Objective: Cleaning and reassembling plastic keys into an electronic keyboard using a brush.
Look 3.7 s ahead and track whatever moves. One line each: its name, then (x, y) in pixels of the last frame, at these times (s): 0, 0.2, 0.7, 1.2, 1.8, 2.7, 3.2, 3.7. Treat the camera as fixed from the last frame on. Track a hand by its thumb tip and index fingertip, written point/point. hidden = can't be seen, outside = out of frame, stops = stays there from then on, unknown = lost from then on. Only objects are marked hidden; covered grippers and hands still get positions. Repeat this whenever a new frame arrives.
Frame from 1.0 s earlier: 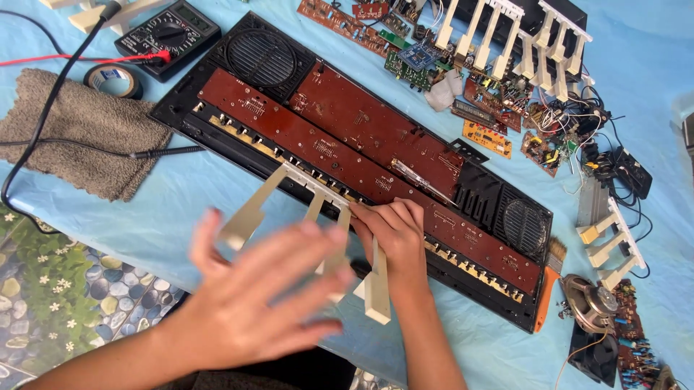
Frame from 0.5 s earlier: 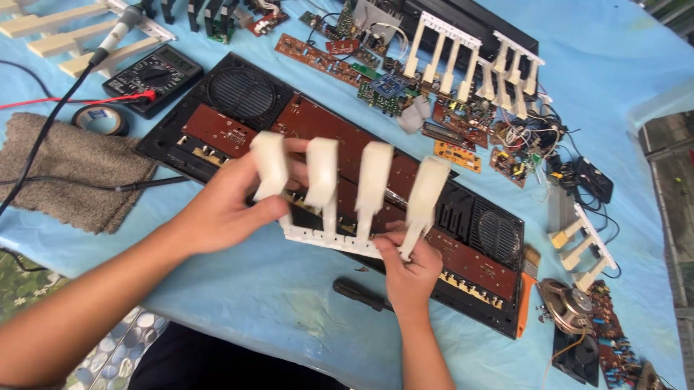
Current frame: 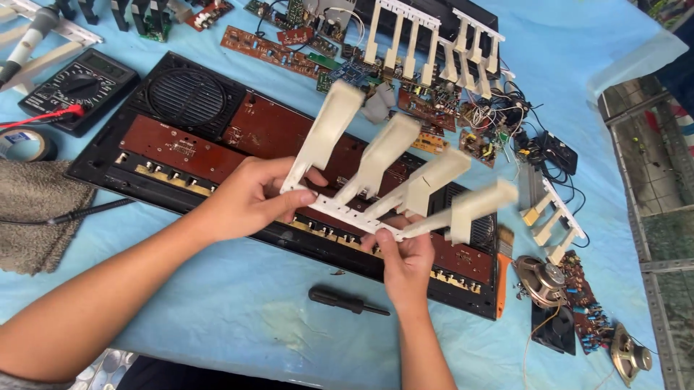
white plastic four-key section: (385, 179) (390, 185) (387, 155) (397, 158) outside outside outside outside
left hand: (314, 193)/(323, 178) (312, 209)/(307, 201) (315, 204)/(305, 209) (312, 205)/(313, 193) outside unknown
right hand: (380, 231)/(393, 204) (390, 234)/(391, 226) (396, 236)/(389, 234) (403, 240)/(392, 236) (393, 237)/(400, 218) unknown

